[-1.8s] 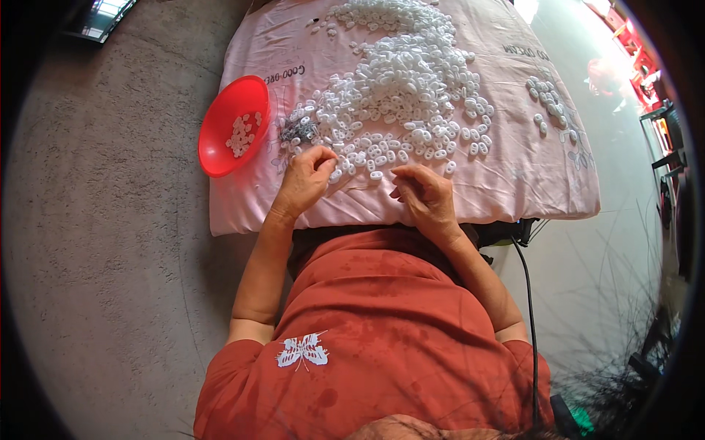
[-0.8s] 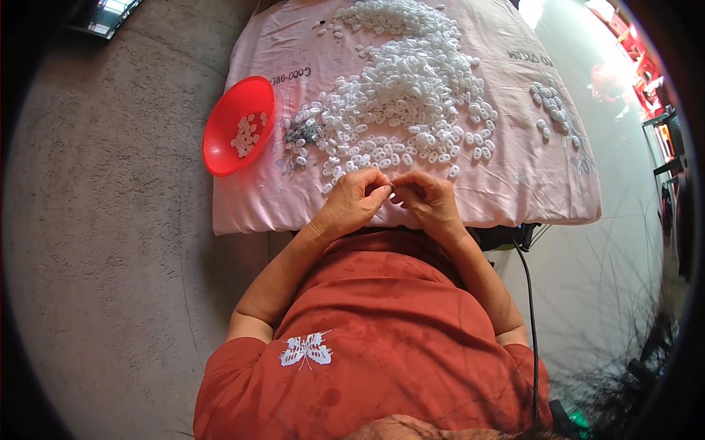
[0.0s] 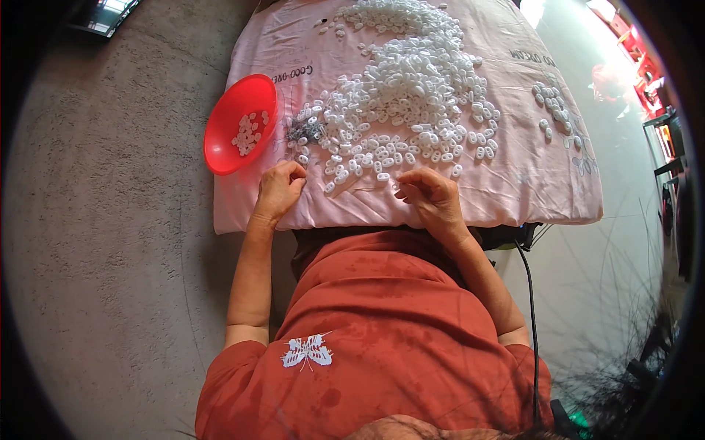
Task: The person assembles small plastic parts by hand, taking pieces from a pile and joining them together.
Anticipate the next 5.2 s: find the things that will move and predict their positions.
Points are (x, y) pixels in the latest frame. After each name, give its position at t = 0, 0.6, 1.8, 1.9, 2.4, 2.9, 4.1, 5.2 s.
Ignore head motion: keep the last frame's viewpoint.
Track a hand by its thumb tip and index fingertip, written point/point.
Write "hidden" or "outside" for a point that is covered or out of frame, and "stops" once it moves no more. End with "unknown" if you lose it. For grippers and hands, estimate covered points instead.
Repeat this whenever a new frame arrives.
left hand: (300, 179)/(300, 175) (301, 160)/(302, 157) (381, 184)/(383, 176) (382, 185)/(385, 177) (384, 187)/(387, 179) (386, 187)/(391, 179) (375, 174)/(383, 165) (377, 171)/(377, 169)
right hand: (403, 188)/(399, 181) (403, 189)/(400, 182) (404, 188)/(411, 169) (403, 188)/(410, 168) (401, 190)/(407, 169) (401, 195)/(403, 172) (405, 189)/(405, 169) (409, 184)/(411, 160)

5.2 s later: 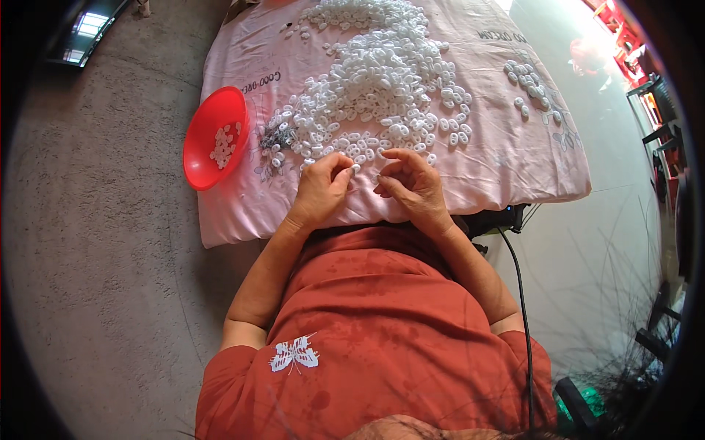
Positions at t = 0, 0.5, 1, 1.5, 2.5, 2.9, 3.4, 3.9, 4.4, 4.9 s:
white oval plastic cap: (356, 167) (361, 170) (363, 171) (365, 172) stops
right hand: (383, 179)/(383, 155) (380, 181)/(381, 162) (381, 182)/(384, 173) stops

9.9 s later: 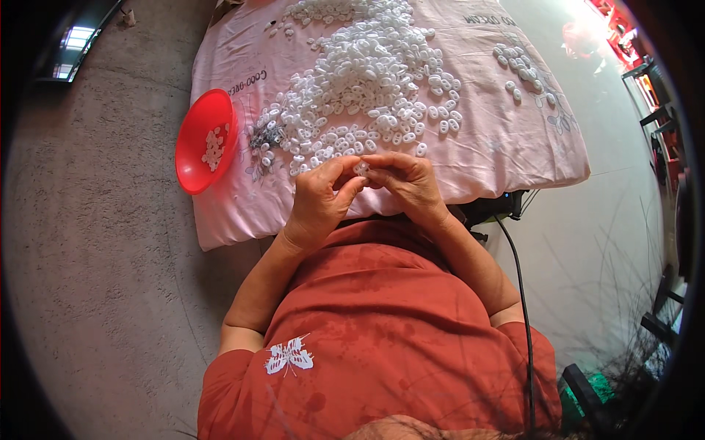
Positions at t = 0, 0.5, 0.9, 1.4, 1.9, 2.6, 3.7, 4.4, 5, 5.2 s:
white oval plastic base: (361, 168) (364, 170) (366, 169) (370, 169) (301, 144) hidden hidden hidden hidden hidden
white oval plastic cap: (361, 168) (364, 169) (366, 169) (370, 169) (301, 143) hidden hidden hidden hidden hidden
left hand: (360, 179)/(359, 162) (364, 181)/(363, 166) (364, 178)/(365, 168) (367, 176)/(369, 168) (293, 151)/(293, 144) (294, 163)/(292, 157) (322, 145)/(320, 141) (324, 129)/(325, 122) (339, 157)/(344, 152) (346, 163)/(352, 159)
right hand: (371, 174)/(363, 161) (374, 175)/(367, 164) (374, 175)/(368, 162) (377, 172)/(373, 163) (376, 170)/(371, 154) (359, 159)/(353, 150) (353, 170)/(350, 150) (364, 163)/(355, 147) stops

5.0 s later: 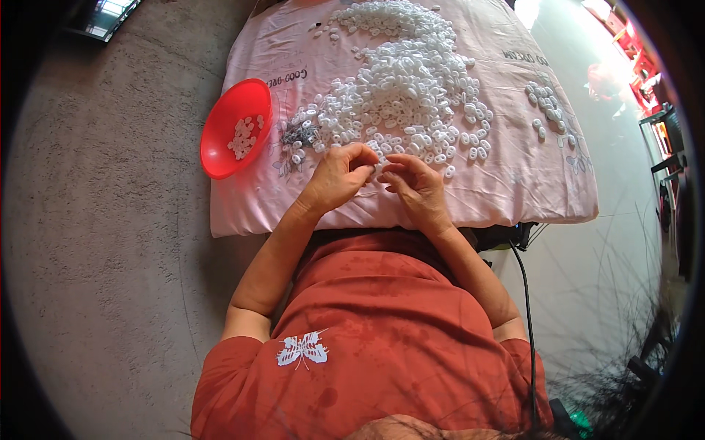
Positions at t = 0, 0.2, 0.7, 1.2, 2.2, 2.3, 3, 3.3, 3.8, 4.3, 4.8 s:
left hand: (370, 167)/(375, 162) (377, 173)/(383, 170) (379, 172)/(383, 165) (380, 173)/(382, 166) (299, 151)/(306, 145) (298, 150)/(306, 145) (300, 156)/(308, 151) (300, 155)/(310, 146) (304, 156)/(305, 153) (322, 154)/(324, 147) (372, 168)/(375, 159)
right hand: (388, 174)/(387, 162) (389, 174)/(385, 163) (391, 173)/(388, 168) (387, 182)/(381, 173) (395, 173)/(390, 169) (395, 174)/(390, 169) (393, 176)/(386, 167) (393, 177)/(386, 167) (394, 175)/(386, 166) (394, 175)/(389, 167) (393, 175)/(398, 151)

